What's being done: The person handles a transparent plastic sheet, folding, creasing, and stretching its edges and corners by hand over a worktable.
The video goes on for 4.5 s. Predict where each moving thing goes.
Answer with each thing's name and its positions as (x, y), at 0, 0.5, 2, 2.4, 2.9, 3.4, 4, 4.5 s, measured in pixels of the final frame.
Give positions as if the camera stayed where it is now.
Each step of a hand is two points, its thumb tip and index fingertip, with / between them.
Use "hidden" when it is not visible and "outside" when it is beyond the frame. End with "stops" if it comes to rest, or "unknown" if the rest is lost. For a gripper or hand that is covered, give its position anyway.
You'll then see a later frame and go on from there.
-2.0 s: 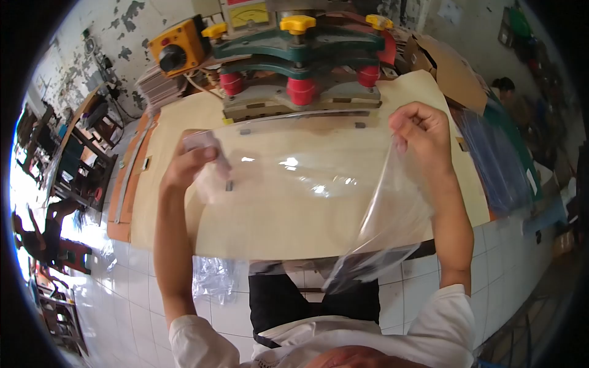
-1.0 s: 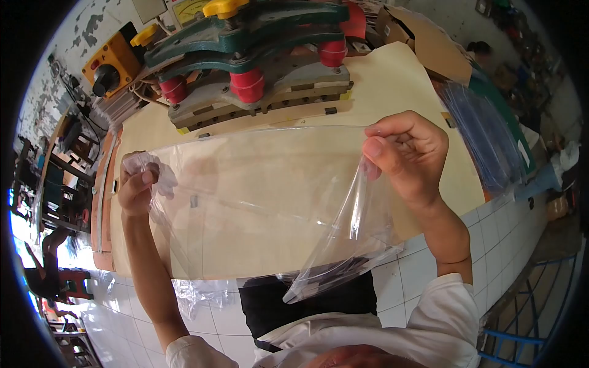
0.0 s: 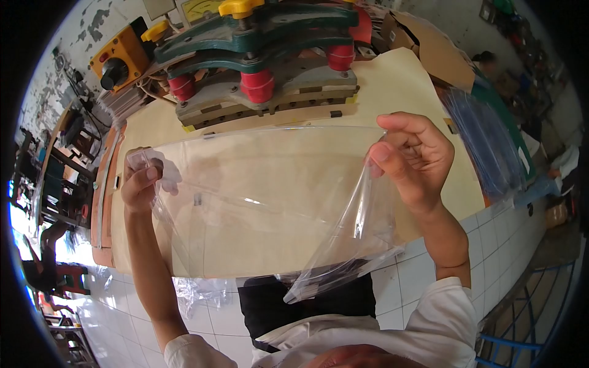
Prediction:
transparent plastic sheet: (272, 202) (266, 206) (249, 215) (244, 216) (245, 218) (237, 229) (241, 228) (250, 223)
left hand: (151, 173)/(154, 175) (150, 177)/(154, 177) (149, 182)/(161, 187) (148, 183)/(161, 186) (156, 183)/(166, 187) (162, 182)/(169, 186) (180, 181)/(186, 182) (185, 174)/(193, 173)
right hand: (375, 149)/(378, 119) (374, 149)/(359, 123) (362, 155)/(334, 138) (344, 160)/(327, 139) (350, 161)/(329, 143) (314, 165)/(306, 155) (285, 171)/(292, 179) (288, 165)/(296, 173)

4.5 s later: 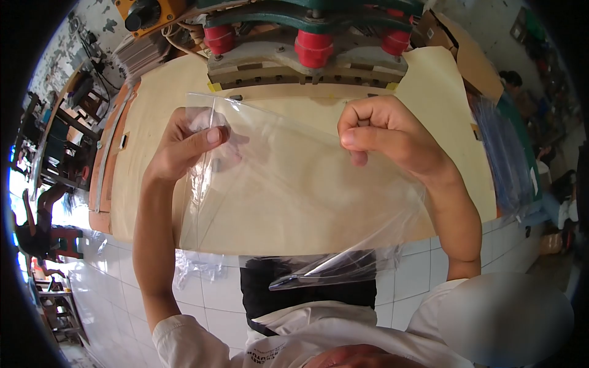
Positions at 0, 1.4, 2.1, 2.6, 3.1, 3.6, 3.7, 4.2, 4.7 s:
transparent plastic sheet: (290, 198) (275, 207) (278, 207) (282, 208) (282, 209) (282, 212) (280, 212) (276, 212) (274, 218)
left hand: (216, 132)/(223, 134) (226, 142)/(232, 141) (221, 135)/(229, 138) (222, 137)/(230, 141) (221, 136)/(230, 139) (237, 149)/(242, 152) (239, 152)/(244, 154) (241, 152)/(246, 155) (250, 162)/(257, 160)
right hand: (345, 139)/(350, 149) (329, 140)/(335, 158) (352, 158)/(361, 169) (369, 172)/(375, 174) (377, 177)/(385, 176) (344, 167)/(350, 171) (337, 166)/(343, 169) (324, 155)/(329, 167) (314, 153)/(319, 167)

